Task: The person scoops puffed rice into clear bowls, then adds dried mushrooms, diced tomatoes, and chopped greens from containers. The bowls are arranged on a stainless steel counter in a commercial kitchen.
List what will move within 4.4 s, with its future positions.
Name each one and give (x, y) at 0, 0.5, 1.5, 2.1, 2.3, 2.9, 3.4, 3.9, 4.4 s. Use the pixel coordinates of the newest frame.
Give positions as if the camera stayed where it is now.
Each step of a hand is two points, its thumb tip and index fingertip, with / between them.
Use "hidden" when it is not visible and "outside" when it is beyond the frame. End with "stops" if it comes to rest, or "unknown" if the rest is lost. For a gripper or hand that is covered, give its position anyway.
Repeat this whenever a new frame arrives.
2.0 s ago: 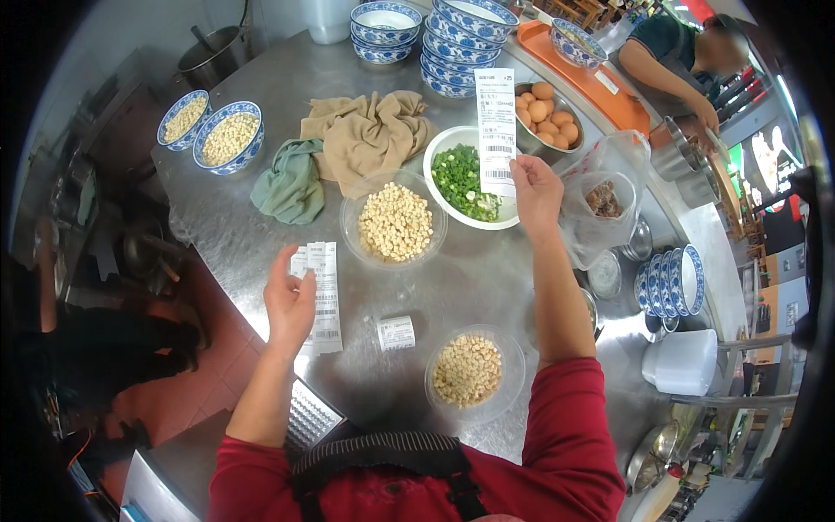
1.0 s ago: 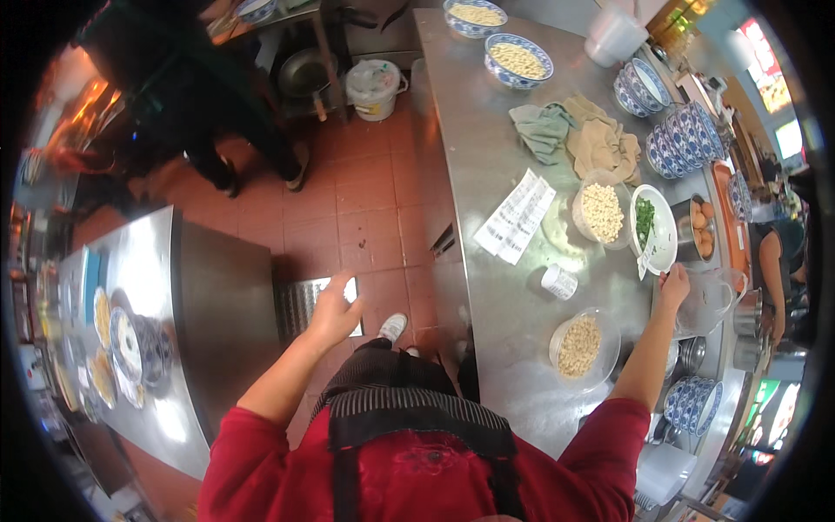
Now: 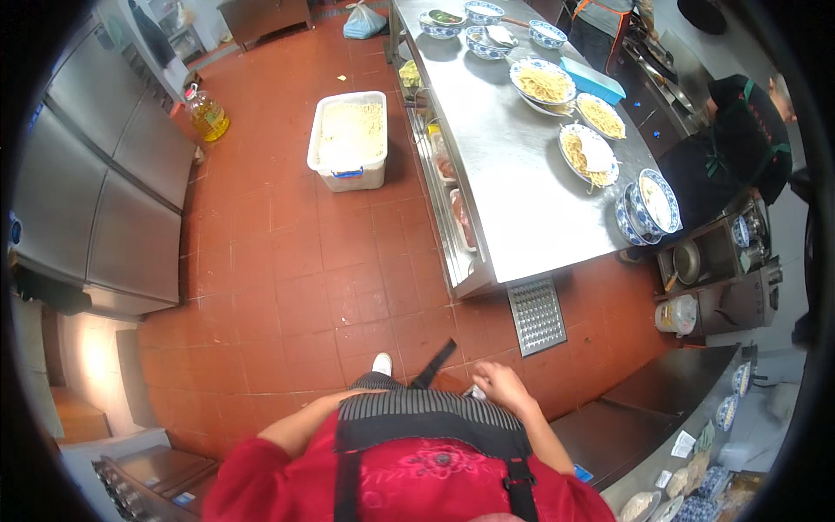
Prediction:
clear plastic bowl: hidden hidden hidden hidden hidden outside hidden outside (460, 444)
clear plastic bowl: hidden hidden hidden hidden hidden hidden hidden outside (457, 467)
left hand: (374, 407)/(371, 397) (307, 307)/(304, 303) (473, 344)/(482, 336) (579, 477)/(586, 473) outside outside outside outside (422, 414)/(453, 394)
right hand: (478, 380)/(480, 367) (374, 206)/(377, 201) outside outside unknown

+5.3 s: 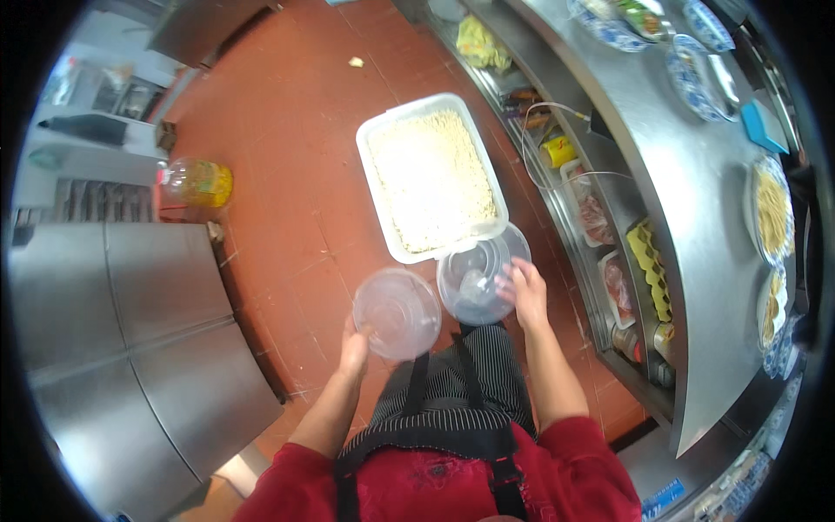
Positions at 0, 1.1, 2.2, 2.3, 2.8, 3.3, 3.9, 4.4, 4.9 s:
clear plastic bowl: (397, 313) (402, 172) (401, 182) (401, 184) (404, 182) (409, 183) (412, 187) (421, 168) (501, 151)
clear plastic bowl: (483, 273) (467, 195) stops
left hand: (372, 326)/(362, 310) (389, 179)/(384, 200) (393, 188)/(390, 210) (391, 188)/(390, 210) (389, 191)/(394, 209) (396, 193)/(397, 203) (394, 194)/(399, 190) (402, 174)/(405, 164) (376, 165)/(377, 167)
right hand: (516, 272)/(512, 262) (411, 145)/(416, 135) (386, 146)/(390, 139) (383, 157)/(385, 150) (397, 163)/(399, 156) (442, 160)/(452, 153) (440, 186)/(453, 180) (443, 184)/(445, 184) (550, 174)/(544, 169)

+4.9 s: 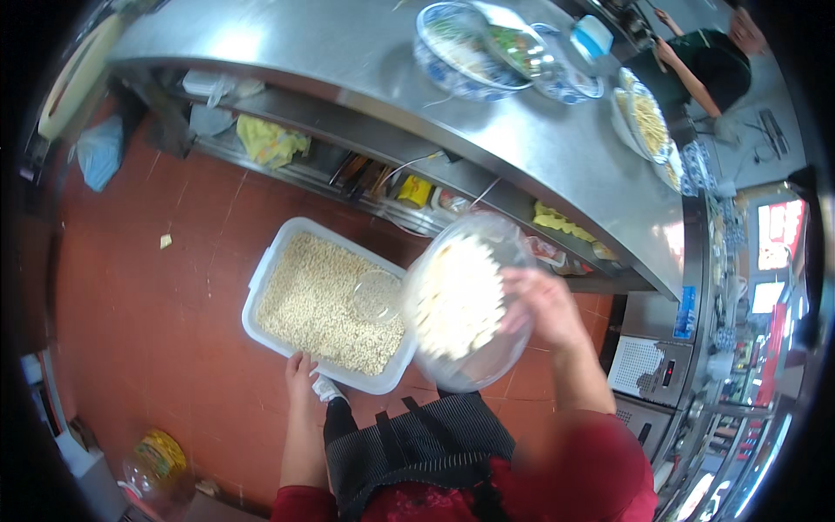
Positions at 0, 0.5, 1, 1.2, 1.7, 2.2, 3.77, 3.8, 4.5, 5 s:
clear plastic bowl: (470, 303) (601, 145) stops
clear plastic bowl: (377, 296) (377, 296) (376, 297) (365, 306) (327, 330) (300, 323) (301, 314) (300, 314) (296, 311) (300, 316)
left hand: (304, 355)/(301, 351) (337, 349)/(332, 346) (355, 327)/(344, 331) (357, 316)/(341, 326) (326, 335)/(299, 336) (309, 328)/(275, 325) (300, 310)/(281, 318) (300, 310)/(280, 318) (297, 311)/(276, 326) (297, 317)/(275, 327)
right hand: (519, 285)/(501, 278) (591, 238)/(564, 233) (378, 293)/(386, 271) (377, 313)/(378, 291) (335, 360)/(333, 357) (387, 303)/(413, 304) (315, 263)/(318, 245) (315, 261)/(318, 245) (294, 286)/(293, 276) (321, 298)/(322, 294)

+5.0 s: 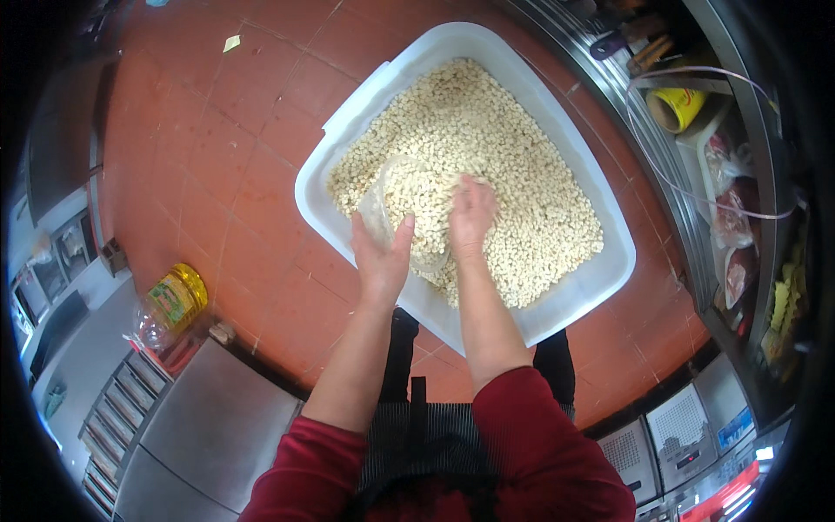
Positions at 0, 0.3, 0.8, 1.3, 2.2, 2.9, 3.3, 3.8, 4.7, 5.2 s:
clear plastic bowl: hidden hidden hidden hidden hidden (710, 495) (747, 459) (748, 446) (757, 442) (757, 442)
clear plastic bowl: (411, 211) (416, 227) (459, 244) (594, 482) outside hidden hidden hidden (778, 413) (776, 418)
left hand: (406, 221)/(359, 216) (377, 245)/(375, 224) (389, 244)/(412, 220) (428, 477)/(439, 365) outside unknown
right hand: (459, 191)/(462, 181) (448, 282)/(445, 261) (550, 314)/(551, 304) (760, 452)/(759, 439) unknown

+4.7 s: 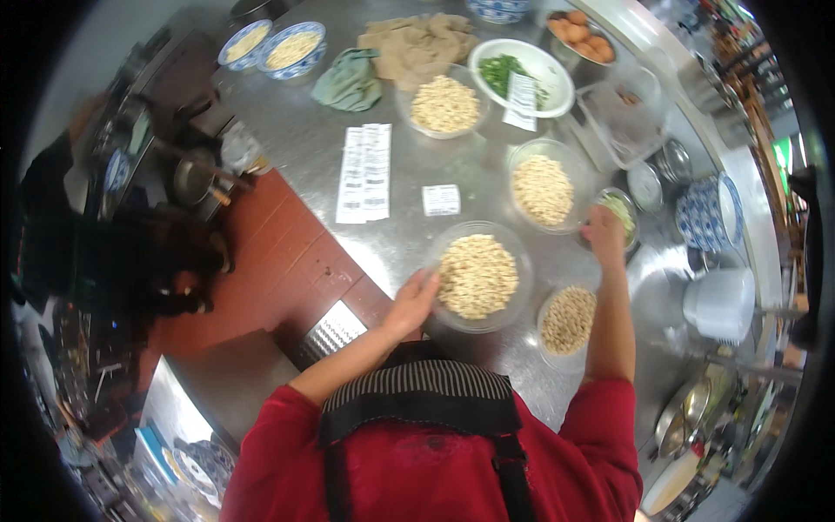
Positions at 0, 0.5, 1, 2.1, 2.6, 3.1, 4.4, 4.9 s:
clear plastic bowl: (478, 275) (527, 262) stops
clear plastic bowl of puffed rice: (547, 187) (577, 168) stops
stainless steel fridge door: (301, 188) (301, 188) (302, 182) hidden hidden (203, 198) (265, 191) (265, 191)
orange bowl of diced tomatoes: hidden hidden hidden (392, 184) (389, 184) (389, 184) (353, 211) (392, 344)
metal bowl with plastic bag of mushrooms: hidden hidden hidden (363, 157) (363, 157) (364, 159) (262, 224) (252, 213)
left hand: (433, 273)/(435, 274) (347, 251)/(362, 261) (341, 210)/(360, 215) unknown
right hand: (594, 207)/(594, 208) (386, 338)/(385, 329) (357, 337)/(369, 328) (391, 177)/(388, 181) (367, 174)/(362, 183) (356, 182)/(364, 179) (358, 238)/(359, 234) (400, 390)/(404, 377)

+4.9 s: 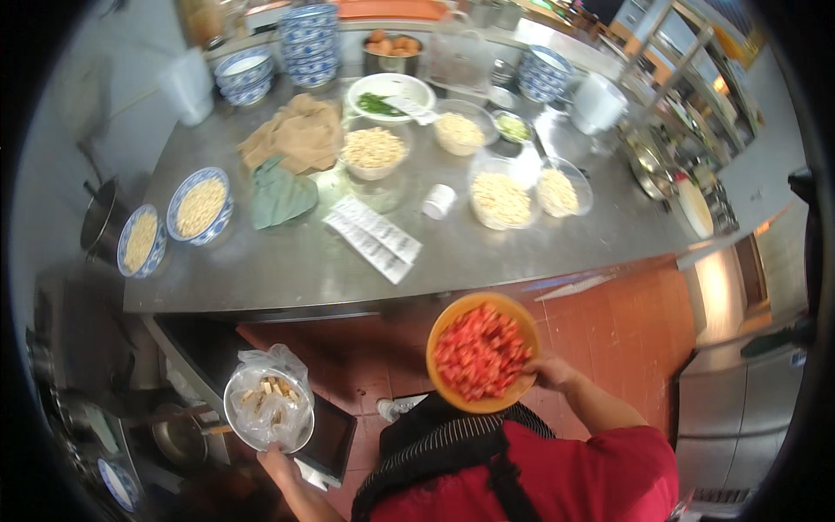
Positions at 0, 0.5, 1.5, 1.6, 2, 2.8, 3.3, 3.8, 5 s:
orange bowl of diced tomatoes: (483, 352) (628, 243) (645, 192) stops
metal bowl with plastic bag of mushrooms: (269, 406) (472, 315) (639, 216) (630, 221) (623, 226) (626, 226) (628, 228) (633, 224) (628, 229)
handful of mushroom pieces: hidden hidden hidden hidden hidden (615, 187) (560, 190) stops
left hand: (276, 441)/(264, 435) (444, 354)/(435, 337) (616, 224)/(603, 214) (604, 218)/(600, 213) (602, 216)/(593, 201) (592, 233)/(584, 230) (602, 246)/(597, 244) (603, 239)/(600, 236) (602, 237)/(601, 236)
right hand: (524, 367)/(513, 362) (636, 273)/(630, 268) (631, 233)/(622, 227) (625, 229)/(621, 229) (613, 249)/(606, 240) (618, 186)/(611, 189) (565, 183)/(554, 183) (631, 216)/(629, 217) (624, 236)/(616, 234)

